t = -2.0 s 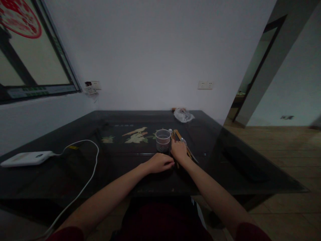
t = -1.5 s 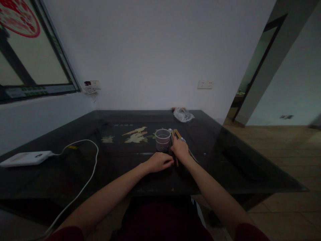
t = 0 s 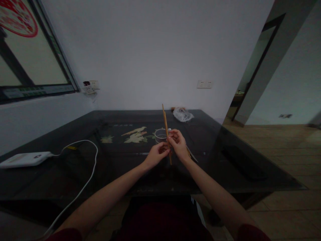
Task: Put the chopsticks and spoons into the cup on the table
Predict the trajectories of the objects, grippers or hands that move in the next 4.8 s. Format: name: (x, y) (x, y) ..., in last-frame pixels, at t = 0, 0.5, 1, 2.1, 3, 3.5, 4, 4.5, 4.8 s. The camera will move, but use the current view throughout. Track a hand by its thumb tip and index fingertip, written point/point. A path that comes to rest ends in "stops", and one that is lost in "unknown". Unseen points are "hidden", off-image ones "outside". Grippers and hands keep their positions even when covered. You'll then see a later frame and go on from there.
pair of wooden chopsticks: (167, 135) (171, 133) (171, 136) (167, 138) (166, 139) (167, 139) (170, 137) (178, 129) (181, 112)
left hand: (171, 151)/(171, 148) (169, 152)/(170, 150) (168, 152)/(171, 149) (166, 150)/(169, 147) (167, 150)/(169, 149) (161, 143)/(163, 140) (162, 143)/(154, 131) (165, 147)/(159, 135) (164, 147)/(160, 136)
right hand: (168, 137)/(170, 133) (168, 138)/(166, 136) (166, 138)/(168, 141) (165, 138)/(165, 139) (165, 140)/(165, 138) (166, 139)/(165, 138) (168, 137)/(168, 137) (176, 127)/(177, 125) (178, 112)/(179, 112)

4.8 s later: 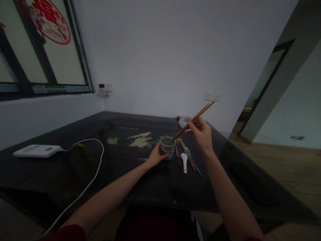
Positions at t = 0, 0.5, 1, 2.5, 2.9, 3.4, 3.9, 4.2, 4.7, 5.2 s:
pair of wooden chopsticks: (191, 123) (170, 131) stops
left hand: (169, 156)/(165, 143) (169, 155)/(165, 143) (169, 155)/(165, 143) (168, 155)/(165, 144) (168, 155)/(164, 143) (169, 156)/(165, 143) (165, 146)/(160, 137) (159, 142)/(159, 137) (179, 171)/(183, 173) (179, 171)/(183, 171)
right hand: (188, 123)/(188, 122) (167, 131)/(169, 132) (167, 135)/(168, 135) (168, 133)/(167, 135) (183, 139)/(181, 140) (187, 144)/(186, 146) (188, 148)/(186, 148) (189, 150)/(189, 151) (189, 156)/(192, 156) (192, 155)/(194, 156)

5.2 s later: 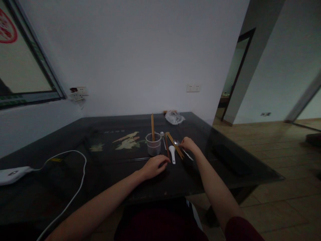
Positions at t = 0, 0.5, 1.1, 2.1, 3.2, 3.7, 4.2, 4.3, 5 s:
pair of wooden chopsticks: hidden (167, 147) (167, 147) (167, 147) (168, 139) (167, 135) (168, 134) stops
left hand: (166, 164)/(171, 163) (170, 157)/(169, 152) (171, 154)/(166, 154) (169, 154)/(167, 158) (171, 148)/(170, 152) (170, 149)/(169, 152) (169, 150)/(168, 150) (169, 150)/(168, 150) (169, 151)/(168, 152)
right hand: (179, 146)/(181, 147) (182, 145)/(183, 146) (178, 145)/(179, 144) (177, 149)/(177, 146) (169, 143)/(171, 145) stops

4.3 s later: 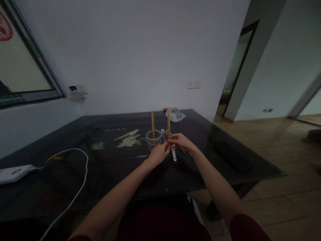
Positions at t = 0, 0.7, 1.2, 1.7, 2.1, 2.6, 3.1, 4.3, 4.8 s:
pair of wooden chopsticks: (169, 131) (170, 130) (167, 130) (163, 133) (163, 134) (165, 135) (161, 131) (148, 125) (150, 126)
left hand: (170, 148)/(169, 147) (170, 148)/(168, 150) (165, 136)/(164, 134) (164, 134)/(163, 133) (165, 136)/(164, 136) (166, 138)/(165, 139) (163, 134)/(162, 135) (150, 126)/(149, 128) (152, 128)/(150, 130)
right hand: (167, 141)/(169, 142) (168, 141)/(169, 142) (165, 144)/(167, 145) (162, 147)/(165, 148) (164, 149)/(165, 149) (164, 149)/(166, 149) (164, 145)/(164, 145) (155, 149)/(157, 135) (154, 150)/(156, 137)

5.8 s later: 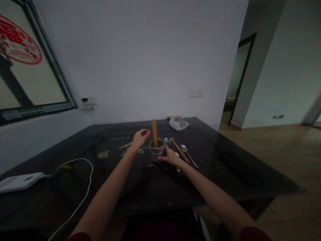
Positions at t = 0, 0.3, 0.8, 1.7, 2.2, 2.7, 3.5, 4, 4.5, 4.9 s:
pair of wooden chopsticks: (181, 151) (181, 151) (181, 151) (178, 151) (177, 152) (165, 143) (154, 149) (155, 150) stops
left hand: (150, 133)/(150, 133) (144, 142)/(145, 141) (145, 145)/(146, 144) (159, 156)/(159, 161) (164, 163)/(165, 168) (169, 165)/(170, 166) (167, 162)/(166, 165) (168, 167)/(169, 169) (167, 169)/(168, 168) (165, 161)/(165, 163)
right hand: (157, 159)/(159, 146) (158, 160)/(160, 146) (165, 155)/(166, 142) (182, 150)/(180, 149) (182, 153)/(182, 149) (171, 146)/(172, 141) (162, 155)/(163, 150) (163, 152)/(163, 151) stops

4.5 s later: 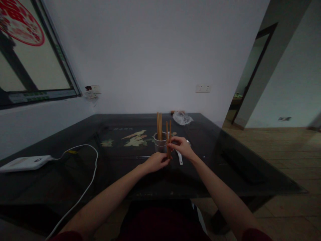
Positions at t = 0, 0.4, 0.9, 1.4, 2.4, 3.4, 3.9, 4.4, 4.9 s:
pair of wooden chopsticks: (169, 141) (169, 141) (170, 140) (178, 134) (164, 126) stops
left hand: (170, 161)/(171, 161) (169, 154)/(168, 156) (169, 153)/(170, 153) (158, 140)/(153, 132) (164, 149)/(159, 139) stops
right hand: (167, 146)/(168, 145) (167, 144)/(168, 144) (168, 144)/(167, 143) (178, 132)/(176, 130) (162, 126)/(164, 127) (163, 126)/(164, 126) (162, 125)/(163, 124) stops

